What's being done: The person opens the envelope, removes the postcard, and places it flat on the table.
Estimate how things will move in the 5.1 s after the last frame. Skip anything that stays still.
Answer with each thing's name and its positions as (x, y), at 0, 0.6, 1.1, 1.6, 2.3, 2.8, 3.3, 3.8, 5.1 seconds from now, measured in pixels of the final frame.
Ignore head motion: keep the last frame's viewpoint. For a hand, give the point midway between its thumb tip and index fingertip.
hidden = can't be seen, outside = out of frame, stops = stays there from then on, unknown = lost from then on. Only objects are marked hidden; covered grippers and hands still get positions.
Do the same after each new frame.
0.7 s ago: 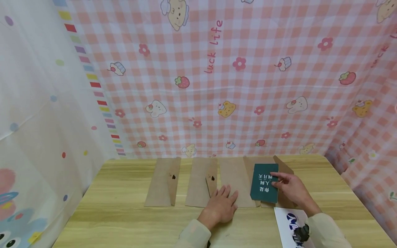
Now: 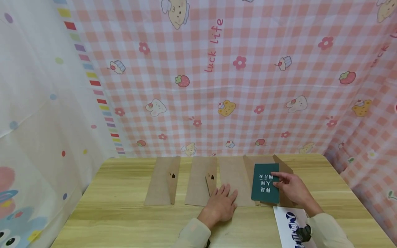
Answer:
dark green postcard with white characters: (265, 183) (267, 183) (268, 185) (273, 188) (275, 193) (276, 197) (274, 203) (268, 211) (262, 221)
right hand: (269, 176) (269, 176) (270, 177) (275, 180) (276, 184) (277, 187) (274, 192) (269, 198) (263, 209)

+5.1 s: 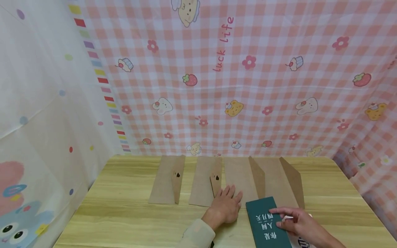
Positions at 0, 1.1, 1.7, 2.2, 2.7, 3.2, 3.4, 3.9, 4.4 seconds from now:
dark green postcard with white characters: (268, 225) (258, 230) stops
right hand: (269, 212) (261, 223) (259, 223) stops

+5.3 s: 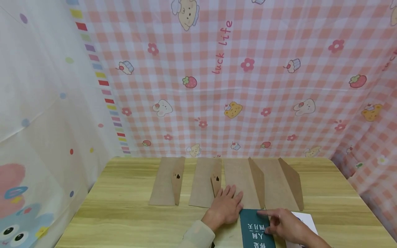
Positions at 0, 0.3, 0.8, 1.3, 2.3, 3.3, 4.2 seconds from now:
left hand: (240, 195) (239, 193) (229, 184) (215, 179) (204, 180) unknown
right hand: (256, 218) (253, 211) (244, 200) (233, 192) (216, 185) (210, 186) (212, 185)

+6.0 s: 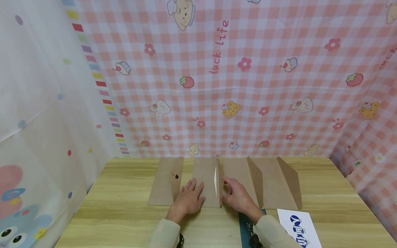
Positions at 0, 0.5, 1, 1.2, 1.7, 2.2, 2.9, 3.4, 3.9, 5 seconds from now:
right hand: (220, 184) (223, 184) (224, 184) (224, 184) (223, 183) (222, 182) (221, 178) (220, 175) stops

